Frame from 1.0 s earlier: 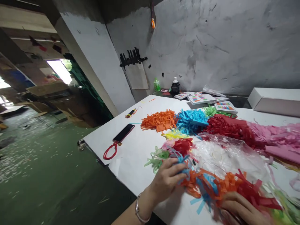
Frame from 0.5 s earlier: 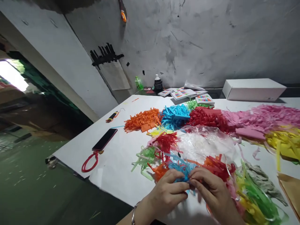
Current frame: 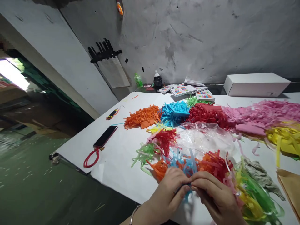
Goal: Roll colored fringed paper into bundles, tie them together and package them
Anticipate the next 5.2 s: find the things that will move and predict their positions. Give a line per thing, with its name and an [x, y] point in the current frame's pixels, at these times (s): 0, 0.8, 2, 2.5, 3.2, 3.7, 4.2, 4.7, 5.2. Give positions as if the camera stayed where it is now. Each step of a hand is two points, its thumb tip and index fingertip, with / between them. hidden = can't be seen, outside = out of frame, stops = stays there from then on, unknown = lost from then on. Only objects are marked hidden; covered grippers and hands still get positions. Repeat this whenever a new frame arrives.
blue paper tassel: [184, 167] [183, 167] hidden [212, 191] [215, 197] stops
orange paper tassel: [159, 169] [159, 169] [178, 190] [153, 155] [197, 169] [200, 172] [201, 183] [200, 190] [201, 191]
needle with white ribbon: hidden [193, 182] hidden [238, 175] [203, 186] [233, 173] [202, 182] stops
left hand: [187, 187]/[193, 183] [186, 181]/[189, 181] [177, 192]/[180, 174] [158, 158]/[158, 154] [178, 172]/[171, 157] [185, 174]/[188, 176] [193, 179]/[198, 183] [195, 181]/[198, 192] [195, 182]/[198, 192]

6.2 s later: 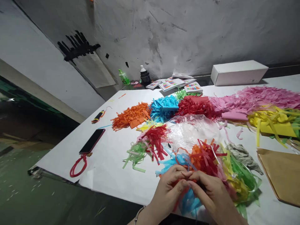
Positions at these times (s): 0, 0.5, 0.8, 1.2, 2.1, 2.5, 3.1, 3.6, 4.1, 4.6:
blue paper tassel: [189, 200] [222, 193] [219, 191] [215, 195] [208, 195] [190, 200] [188, 193] [190, 210] [184, 206] [180, 199]
orange paper tassel: [180, 186] [203, 175] [199, 177] [194, 179] [190, 181] [182, 178] [174, 188] [175, 172] [174, 165] [169, 194]
multicolored tassel garland on white ribbon: [226, 172] [228, 180] [226, 180] [223, 180] [220, 181] [209, 188] [206, 190] [213, 192] [209, 189] [210, 191]
needle with white ribbon: [165, 160] [148, 145] [151, 147] [146, 142] hidden hidden hidden hidden hidden hidden
left hand: [188, 182]/[193, 177] [155, 145]/[153, 150] [156, 144]/[155, 150] [147, 141]/[147, 145] [176, 165]/[173, 157] [183, 181]/[193, 188] [174, 171]/[184, 172] [212, 191]/[212, 192] [198, 179]/[196, 187] [188, 169]/[186, 178]
right hand: [189, 183]/[187, 187] [230, 178]/[223, 176] [231, 174]/[223, 165] [231, 174]/[223, 172] [230, 184]/[223, 174] [219, 187]/[209, 175] [227, 180]/[220, 173] [229, 184]/[222, 174] [249, 181]/[240, 173] [242, 179]/[235, 177]

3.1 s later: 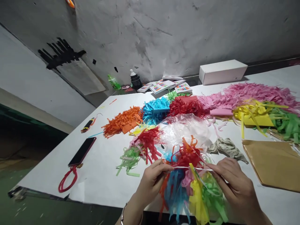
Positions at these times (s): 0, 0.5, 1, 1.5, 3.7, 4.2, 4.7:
blue paper tassel: [177, 191] [180, 207] [175, 204] [172, 198] hidden hidden hidden
orange paper tassel: [164, 187] [165, 172] [166, 165] [161, 195] [208, 140] stops
multicolored tassel garland on white ribbon: [192, 184] [199, 185] [197, 184] [198, 185] hidden hidden hidden
green paper tassel: [129, 159] [129, 159] [129, 159] [129, 159] [129, 159] [131, 164] [144, 167]
left hand: [165, 171]/[175, 171] [201, 186]/[202, 186] [188, 176]/[187, 184] [178, 167]/[177, 176] [176, 191]/[175, 161] [130, 160]/[128, 166] [135, 163]/[140, 167]
right hand: [214, 172]/[206, 167] [214, 176]/[206, 167] [233, 171]/[226, 165] [227, 171]/[221, 169] [172, 181]/[169, 179] unknown

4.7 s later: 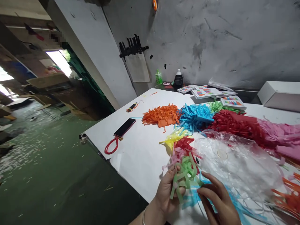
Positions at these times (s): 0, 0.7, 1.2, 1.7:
green paper tassel: [186, 175] [198, 174] [209, 218] [210, 223]
needle with white ribbon: [199, 186] [221, 189] [224, 196] [227, 202]
left hand: [179, 166]/[180, 172] [182, 178]/[181, 168] [219, 204]/[223, 201] [222, 206]/[224, 201]
right hand: [202, 197]/[197, 194] [228, 205]/[221, 193] unknown

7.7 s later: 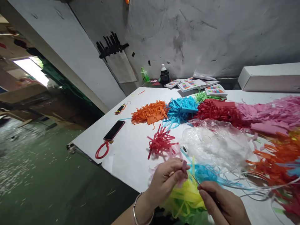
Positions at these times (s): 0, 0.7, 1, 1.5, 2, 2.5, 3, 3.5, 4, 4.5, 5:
pink paper tassel: [177, 170] [191, 180] [191, 182] [189, 176] [191, 177] [192, 178] [180, 179] [194, 188] stops
red paper tassel: [161, 142] [161, 142] [161, 142] [161, 142] [161, 142] [161, 142] [161, 142] [154, 142] [189, 168] [198, 177] [196, 177]
needle with white ribbon: [195, 180] [200, 180] [199, 181] [201, 180] [201, 180] [202, 183] [226, 171] [231, 159] [207, 176] [221, 179] [217, 178]
left hand: [183, 170]/[189, 169] [194, 175]/[201, 177] [195, 176]/[202, 180] [195, 182]/[201, 185] [199, 184]/[205, 188] [202, 187]/[206, 197] [203, 195]/[213, 192] [150, 148]/[152, 149] [191, 170]/[192, 167] [212, 176]/[215, 181] [213, 176]/[214, 185]
right hand: [201, 194]/[196, 193] [206, 190]/[201, 187] [205, 192]/[199, 189] [204, 183]/[199, 177] [205, 183]/[198, 174] [207, 185]/[199, 177] [241, 167]/[239, 170] [230, 165]/[226, 167] [213, 184]/[208, 183] [226, 189]/[221, 187] [222, 189]/[217, 188]

